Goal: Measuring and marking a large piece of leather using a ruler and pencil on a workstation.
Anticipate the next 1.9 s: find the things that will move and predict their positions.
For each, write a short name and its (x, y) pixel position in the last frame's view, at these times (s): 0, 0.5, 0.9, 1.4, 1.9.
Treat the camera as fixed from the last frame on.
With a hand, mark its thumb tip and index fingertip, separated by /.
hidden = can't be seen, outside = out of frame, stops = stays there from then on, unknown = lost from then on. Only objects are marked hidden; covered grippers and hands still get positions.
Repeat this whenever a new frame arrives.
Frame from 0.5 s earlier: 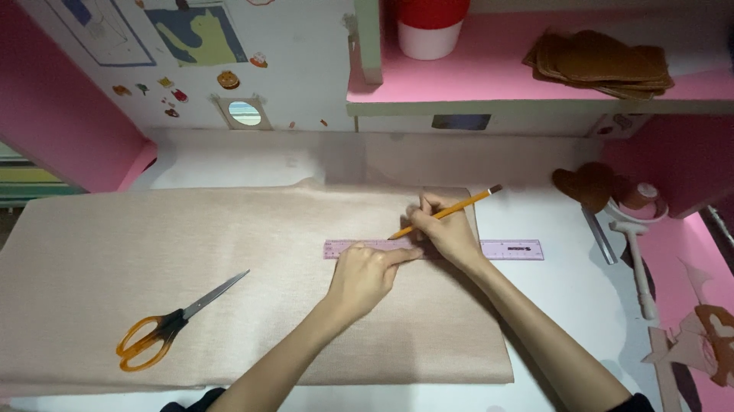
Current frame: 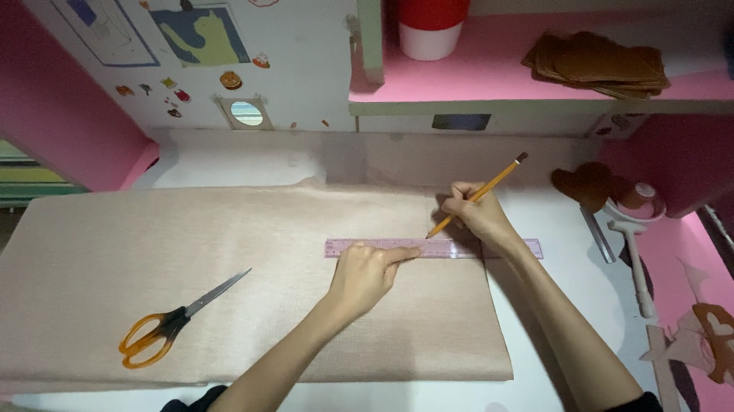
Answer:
orange pencil: (477, 196) (479, 196) (483, 194) (542, 184) (478, 201)
pink plastic ruler: (434, 248) (434, 248) (435, 248) (449, 307) (464, 304)
left hand: (393, 260)/(412, 257) (393, 258)/(413, 257) (393, 259)/(413, 256) (421, 306)/(415, 310) (432, 275)/(378, 228)
right hand: (442, 208)/(458, 212) (443, 202)/(460, 210) (447, 207)/(464, 211) (532, 147)/(486, 164) (439, 201)/(470, 189)

